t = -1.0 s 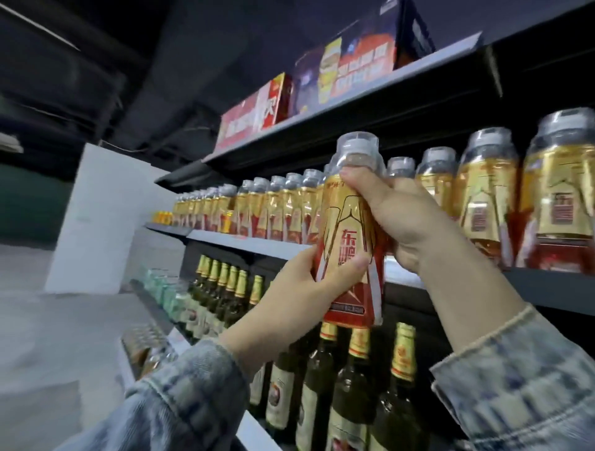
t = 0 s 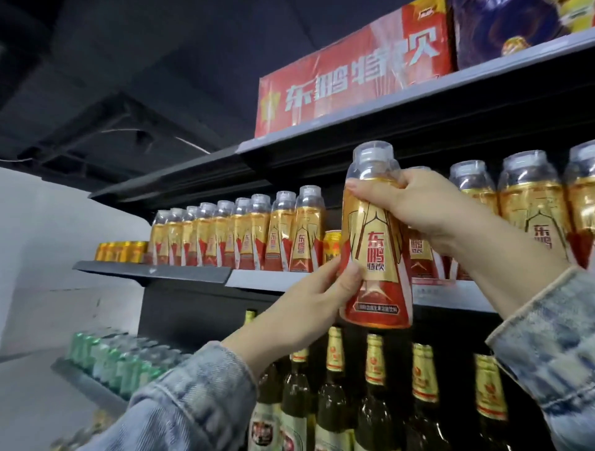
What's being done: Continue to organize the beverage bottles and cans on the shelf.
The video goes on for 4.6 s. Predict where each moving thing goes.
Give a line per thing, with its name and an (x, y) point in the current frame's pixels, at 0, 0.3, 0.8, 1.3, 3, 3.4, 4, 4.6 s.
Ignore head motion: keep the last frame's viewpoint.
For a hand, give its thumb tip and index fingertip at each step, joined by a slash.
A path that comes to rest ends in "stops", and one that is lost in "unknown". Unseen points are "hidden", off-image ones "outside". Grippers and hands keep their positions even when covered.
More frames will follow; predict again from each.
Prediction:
gold and red energy drink bottle: (375, 239) (356, 225) (352, 222) (336, 203) (343, 232) (274, 239) hidden hidden
gold Red Bull can: (333, 249) (333, 249) (331, 253) (282, 215) (289, 288) (268, 282) (137, 263) (98, 251)
left hand: (363, 266)/(380, 267) (322, 218)/(322, 208) (354, 240)/(340, 240) (281, 186)/(269, 173) (312, 269)/(327, 242) (289, 260)/(286, 226) (133, 270)/(133, 231) (95, 262)/(99, 261)
right hand: (343, 183)/(353, 196) (325, 185)/(341, 194) (322, 186)/(342, 194) (316, 172)/(331, 179) (321, 203)/(341, 181) (254, 213)/(260, 209) (124, 242)/(140, 248) (93, 235)/(101, 238)

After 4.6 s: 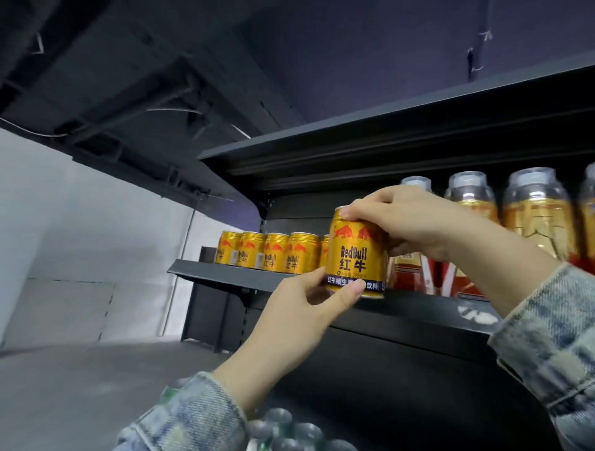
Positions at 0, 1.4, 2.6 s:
gold Red Bull can: (357, 252) (190, 219) (205, 248)
left hand: (364, 281)/(363, 279) (179, 215)/(198, 221) (197, 251)/(218, 252)
right hand: (336, 208)/(348, 219) (182, 199)/(198, 204) (206, 222)/(224, 225)

